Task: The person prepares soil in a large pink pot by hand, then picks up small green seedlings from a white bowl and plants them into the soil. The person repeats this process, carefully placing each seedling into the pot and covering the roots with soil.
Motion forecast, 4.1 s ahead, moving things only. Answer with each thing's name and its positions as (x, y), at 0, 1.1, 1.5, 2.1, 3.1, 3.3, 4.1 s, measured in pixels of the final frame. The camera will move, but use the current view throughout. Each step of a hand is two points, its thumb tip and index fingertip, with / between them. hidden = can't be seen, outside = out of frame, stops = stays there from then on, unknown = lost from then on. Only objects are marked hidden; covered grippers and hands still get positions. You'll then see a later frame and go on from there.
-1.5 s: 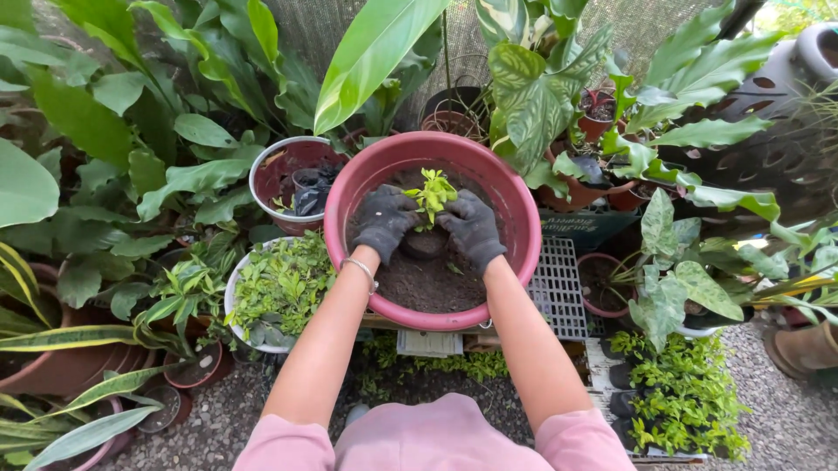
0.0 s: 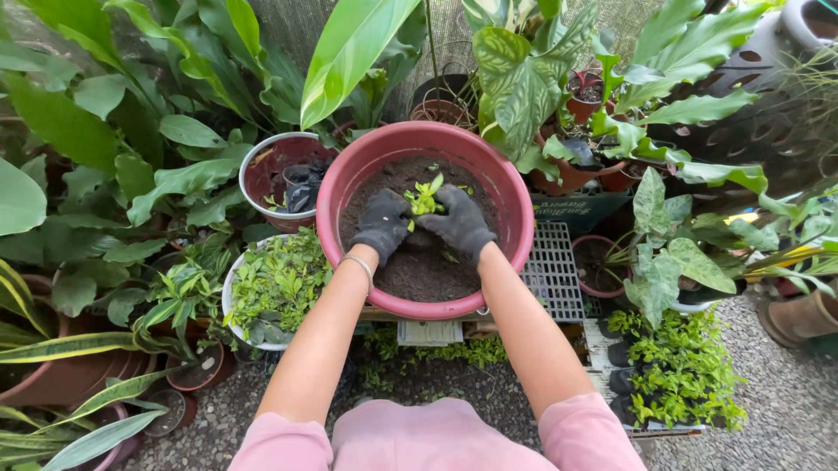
left hand: (409, 224)/(410, 213) (409, 222)/(414, 214) (408, 223)/(412, 211) (409, 218)/(409, 209) (406, 217)/(411, 212) (405, 214)/(409, 205) (414, 210)/(424, 203)

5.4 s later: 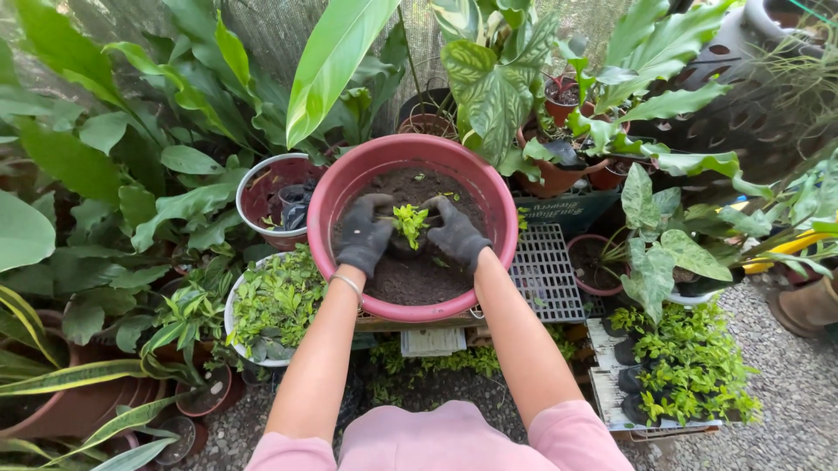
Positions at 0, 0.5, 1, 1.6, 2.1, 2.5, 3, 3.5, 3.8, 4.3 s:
left hand: (387, 216)/(390, 203) (408, 250)/(405, 214) (414, 248)/(399, 228) (410, 230)/(403, 208) (409, 224)/(408, 216) (402, 216)/(398, 201) (389, 222)/(387, 214) (393, 218)/(386, 203) (393, 225)/(395, 208) (395, 226)/(399, 214)
right hand: (431, 230)/(425, 207) (415, 250)/(414, 212) (416, 227)/(418, 211) (422, 229)/(420, 214) (423, 224)/(417, 215) (417, 216)/(414, 204) (418, 222)/(419, 211) (419, 217)/(418, 205) (418, 223)/(407, 214) (406, 250)/(403, 225)

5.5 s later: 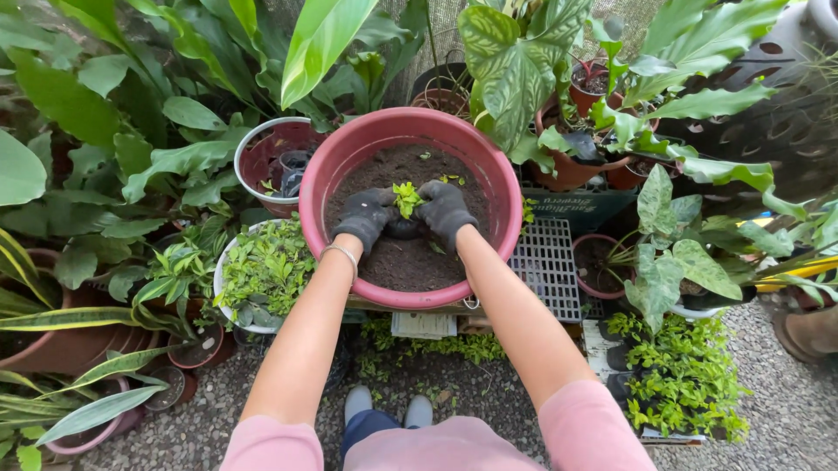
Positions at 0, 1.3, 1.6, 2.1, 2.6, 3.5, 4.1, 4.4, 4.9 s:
green seedling in a small black nursery bag: (405, 216) (401, 210) (398, 210) (396, 211) (389, 200) (396, 209) (396, 205) stops
left hand: (398, 213)/(400, 196) (384, 202)/(388, 189) (390, 202)/(389, 193) (382, 198)/(390, 198) (368, 188)/(371, 190) (384, 196)/(391, 191) (387, 194)/(393, 185) (388, 201)/(396, 198) (376, 188)/(384, 182)
right hand: (417, 212)/(417, 200) (408, 212)/(412, 191) (402, 209)/(401, 197) (405, 212)/(399, 193) (404, 187)/(397, 179) (401, 192)/(393, 182) (401, 194)/(393, 177) (400, 203)/(396, 180) (408, 189)/(394, 182)

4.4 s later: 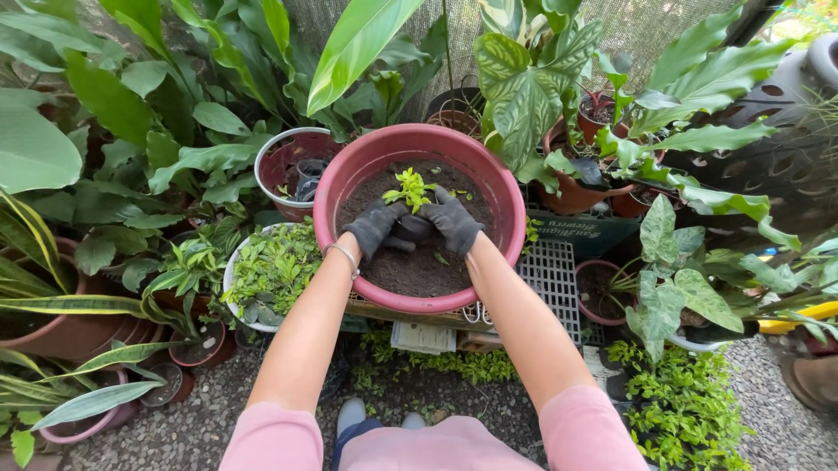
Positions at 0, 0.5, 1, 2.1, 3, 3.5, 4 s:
green seedling in a small black nursery bag: (412, 213) (406, 213) (410, 217) (426, 224) (428, 216) stops
left hand: (405, 208)/(412, 207) (393, 197)/(401, 192) (401, 202)/(405, 201) (410, 209)/(414, 203) (426, 214)/(419, 197) (429, 205)/(421, 200) (426, 197)/(415, 196)
right hand: (417, 211)/(414, 189) (424, 198)/(411, 192) (423, 200)/(415, 199) (442, 216)/(444, 205) (447, 269)/(443, 251) (437, 215)/(440, 206) (418, 282)/(406, 279)

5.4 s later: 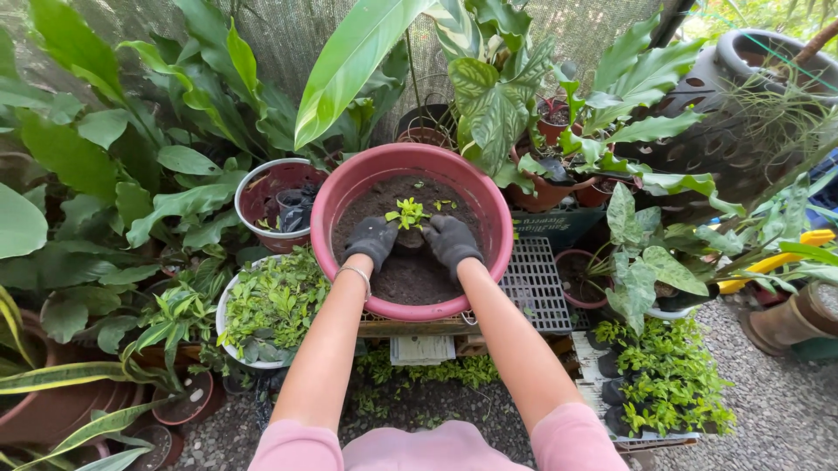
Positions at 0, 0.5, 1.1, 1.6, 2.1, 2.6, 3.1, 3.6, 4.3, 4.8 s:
green seedling in a small black nursery bag: (410, 226) (415, 214) (428, 214) (430, 205) (431, 202) (419, 207) (419, 211) (408, 209) (411, 207) (415, 204)
left hand: (392, 227)/(390, 227) (394, 221)/(395, 222) (374, 207)/(423, 205) (380, 195)/(422, 191) (377, 191)/(424, 186) (387, 197)/(414, 190) (393, 200)/(425, 197) (383, 195)/(412, 184) stops
right hand: (423, 229)/(431, 229) (408, 252)/(429, 192) (408, 245)/(448, 198) (409, 238)/(454, 187) (406, 233)/(453, 184) (406, 238)/(437, 188) (402, 237)/(423, 186) (415, 232)/(429, 199) (426, 220)/(438, 199) (402, 233)/(412, 201)

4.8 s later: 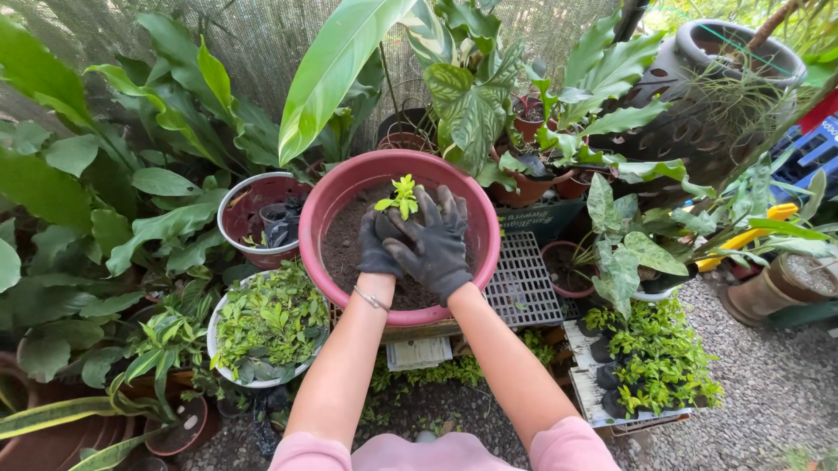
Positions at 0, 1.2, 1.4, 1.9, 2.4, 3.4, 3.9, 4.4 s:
green seedling in a small black nursery bag: (397, 215) (444, 228) (507, 213) (491, 283) (488, 288) hidden hidden hidden
left hand: (370, 211)/(389, 200) (373, 220)/(387, 211) (375, 225)/(395, 218) (374, 238)/(392, 228) (377, 239)/(386, 231) (356, 226)/(361, 211) (352, 227)/(359, 216) (358, 220)/(359, 215)
right hand: (386, 245)/(393, 213) (475, 218)/(473, 212) (543, 208)/(539, 200) (510, 282)/(510, 276) (500, 286)/(510, 276) (398, 312)/(366, 305) (382, 278)/(368, 261) (373, 285)/(366, 255)

